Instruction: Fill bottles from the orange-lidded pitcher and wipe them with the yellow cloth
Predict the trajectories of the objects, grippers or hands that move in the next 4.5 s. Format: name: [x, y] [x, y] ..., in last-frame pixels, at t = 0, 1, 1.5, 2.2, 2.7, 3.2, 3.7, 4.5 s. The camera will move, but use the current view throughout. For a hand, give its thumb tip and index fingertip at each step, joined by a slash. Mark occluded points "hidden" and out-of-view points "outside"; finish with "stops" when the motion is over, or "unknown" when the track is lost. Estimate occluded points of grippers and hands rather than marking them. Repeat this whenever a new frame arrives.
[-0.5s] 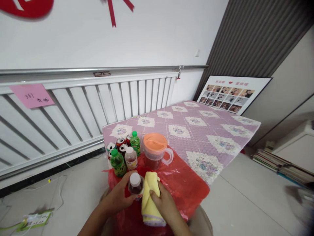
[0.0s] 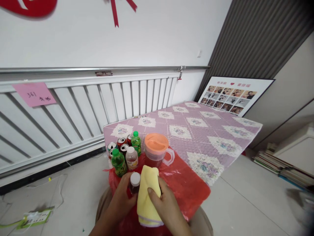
yellow cloth: [149, 197] [148, 200] [147, 206] [181, 196] [178, 195] [189, 192] [187, 191] [184, 195]
right hand: [151, 188]/[150, 176] [151, 191]/[149, 180] [150, 203]/[148, 186] [181, 185]/[178, 184] [181, 184]/[175, 181] [171, 189]/[170, 175] [168, 191]/[168, 176] [140, 198]/[143, 173]

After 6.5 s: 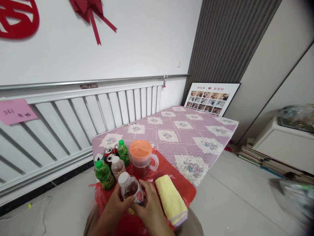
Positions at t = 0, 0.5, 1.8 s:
white-capped bottle of dark drink: [131, 189] [136, 192] [149, 196]
left hand: [135, 193]/[131, 179] [136, 193]/[138, 175] [150, 215]/[146, 186]
right hand: [135, 201]/[138, 181] [139, 215]/[138, 185] [152, 213]/[151, 184]

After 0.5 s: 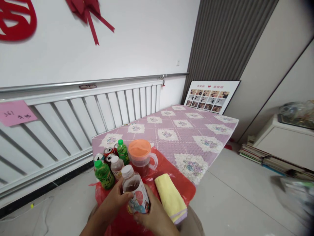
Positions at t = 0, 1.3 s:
white-capped bottle of dark drink: [135, 191] [148, 195]
left hand: [134, 192]/[137, 174] [149, 213]/[145, 185]
right hand: [138, 214]/[137, 184] [151, 212]/[150, 183]

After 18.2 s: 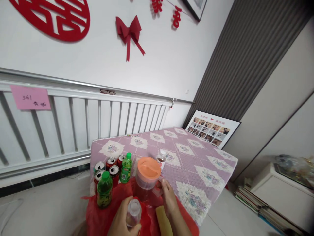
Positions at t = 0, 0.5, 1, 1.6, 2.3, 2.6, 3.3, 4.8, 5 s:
orange-lidded pitcher: [148, 178] [145, 176] [155, 182] [168, 191] [169, 209] [167, 210] [162, 211] [161, 208] [160, 207]
right hand: [162, 178]/[159, 175] [162, 197]/[163, 182] unknown

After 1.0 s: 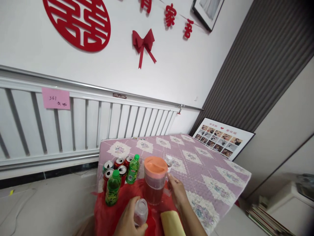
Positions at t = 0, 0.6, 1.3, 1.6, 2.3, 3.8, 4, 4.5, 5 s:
orange-lidded pitcher: [162, 186] [176, 196] [176, 214] [174, 214] [169, 214] [168, 211] stops

